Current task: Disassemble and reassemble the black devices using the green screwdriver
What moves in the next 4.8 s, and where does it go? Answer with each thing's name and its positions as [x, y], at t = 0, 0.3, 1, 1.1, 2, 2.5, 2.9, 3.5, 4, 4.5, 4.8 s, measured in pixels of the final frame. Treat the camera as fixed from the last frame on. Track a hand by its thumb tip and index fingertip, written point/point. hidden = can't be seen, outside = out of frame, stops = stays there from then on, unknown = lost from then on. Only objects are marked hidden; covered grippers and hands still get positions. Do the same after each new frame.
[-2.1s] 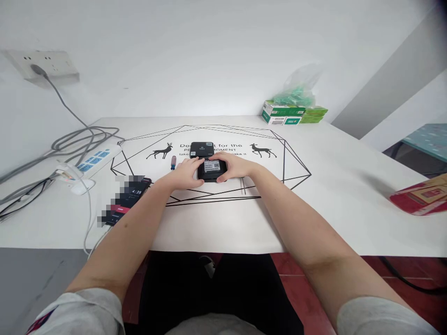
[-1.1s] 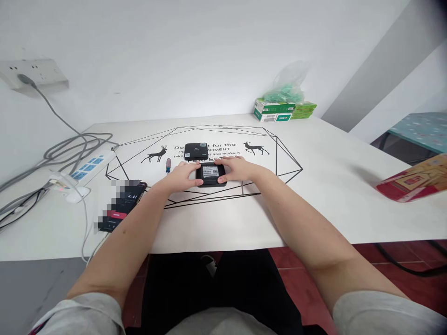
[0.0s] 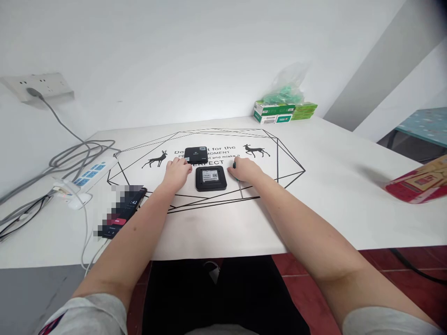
left hand: [189, 170]/[191, 175] [192, 167]/[195, 170] [199, 168]/[202, 170] [198, 168]/[201, 170] [189, 166]/[192, 171] [201, 179]/[200, 184] [201, 180]/[201, 186] [181, 172]/[184, 174] [179, 170]/[183, 174] [181, 168]/[184, 172] [184, 167]/[187, 171]
right hand: [229, 168]/[235, 165] [229, 168]/[234, 165] [228, 167]/[233, 165] [228, 167]/[233, 165] [228, 168]/[233, 166] [227, 168]/[232, 166] [228, 168]/[232, 166] [228, 164]/[230, 159] [211, 182]/[201, 183] [213, 179]/[203, 181] [210, 182]/[202, 184]

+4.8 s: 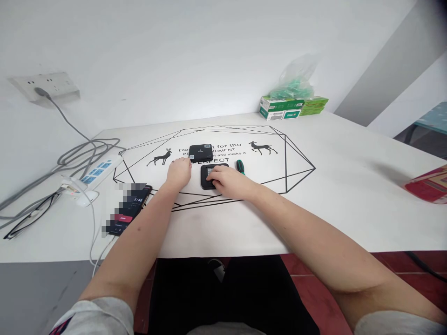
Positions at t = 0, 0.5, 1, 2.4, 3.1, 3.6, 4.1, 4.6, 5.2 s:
black square device: [213, 177] [213, 177] [213, 177] [218, 176] [221, 178] stops
green and black screwdriver: [240, 168] hidden hidden [242, 171] [239, 145] [235, 149] [238, 147] [236, 148] [235, 150]
left hand: [189, 165]/[191, 169] [212, 170]/[209, 174] [212, 167]/[210, 170] [214, 191]/[208, 163] unknown
right hand: [215, 180]/[206, 182] [214, 169]/[209, 171] [221, 166]/[218, 169] [234, 165]/[240, 161] [238, 143]/[237, 129] [232, 147]/[231, 134] [238, 141]/[238, 135] [240, 142]/[234, 136] [243, 141]/[234, 135]

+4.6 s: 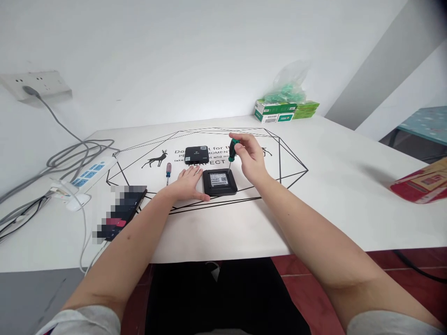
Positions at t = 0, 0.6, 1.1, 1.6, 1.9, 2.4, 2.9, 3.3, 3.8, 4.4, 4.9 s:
green and black screwdriver: [233, 151] [232, 152] [236, 151] [233, 151] [232, 151] [234, 151] [233, 151] [232, 151] [232, 153] [229, 155] [220, 164]

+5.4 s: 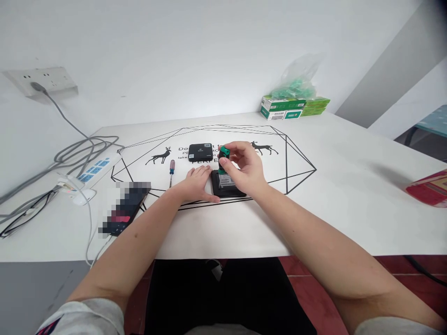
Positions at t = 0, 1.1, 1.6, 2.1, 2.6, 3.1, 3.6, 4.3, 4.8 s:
right hand: [221, 161]/[224, 149] [224, 161]/[212, 155] [214, 167]/[228, 155] [220, 164]/[213, 155] [226, 156]/[215, 153] [218, 163]/[224, 156] [223, 160]/[214, 154] [219, 163]/[224, 156] [225, 156]/[215, 154]

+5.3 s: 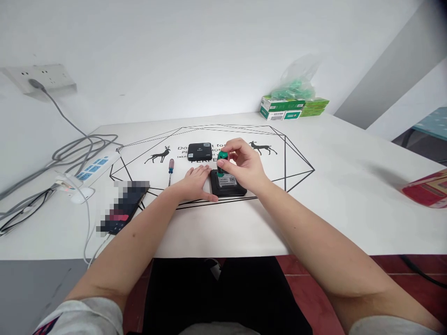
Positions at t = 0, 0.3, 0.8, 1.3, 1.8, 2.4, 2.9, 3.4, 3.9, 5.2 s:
black square device: [228, 182] [228, 182] [231, 188] stops
green and black screwdriver: [221, 166] [219, 167] [229, 152] [224, 156] stops
left hand: [220, 200]/[214, 171] [220, 200]/[214, 167] [222, 207]/[219, 173] [225, 212]/[219, 174] stops
right hand: [217, 162]/[221, 153] [214, 168]/[218, 154] [226, 150]/[232, 137] [226, 152]/[222, 143] [231, 146]/[228, 143] [226, 151]/[223, 145] [228, 148]/[224, 142] [223, 154]/[230, 145] [224, 154]/[222, 145] [225, 152]/[219, 143]

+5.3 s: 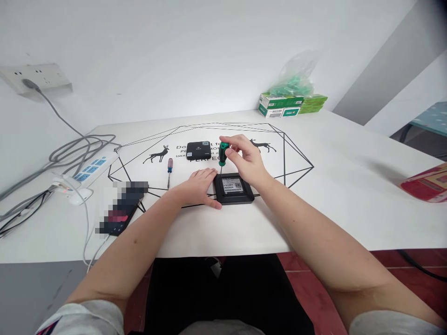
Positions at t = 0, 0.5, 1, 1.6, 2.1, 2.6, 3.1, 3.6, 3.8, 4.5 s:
black square device: [233, 188] [233, 188] [233, 188] [233, 188] [233, 188] [234, 188] [234, 188] [210, 160] [211, 165] [224, 169]
green and black screwdriver: [223, 154] [225, 155] [225, 154] [223, 154] [224, 155] [223, 156] [248, 154] [251, 163] [253, 167] hidden
left hand: [224, 209]/[219, 171] [223, 209]/[218, 172] [223, 209]/[219, 171] [223, 209]/[218, 172] [223, 209]/[219, 171] [223, 209]/[219, 172] [237, 210]/[237, 174] [214, 165]/[198, 142] [216, 169]/[198, 143] [195, 161]/[184, 147]
right hand: [225, 150]/[218, 141] [223, 150]/[225, 144] [226, 151]/[220, 145] [225, 148]/[221, 142] [226, 149]/[223, 142] [219, 154]/[223, 145] [243, 157]/[244, 153] [219, 166]/[213, 153] [210, 187]/[206, 149] [231, 181]/[219, 162]

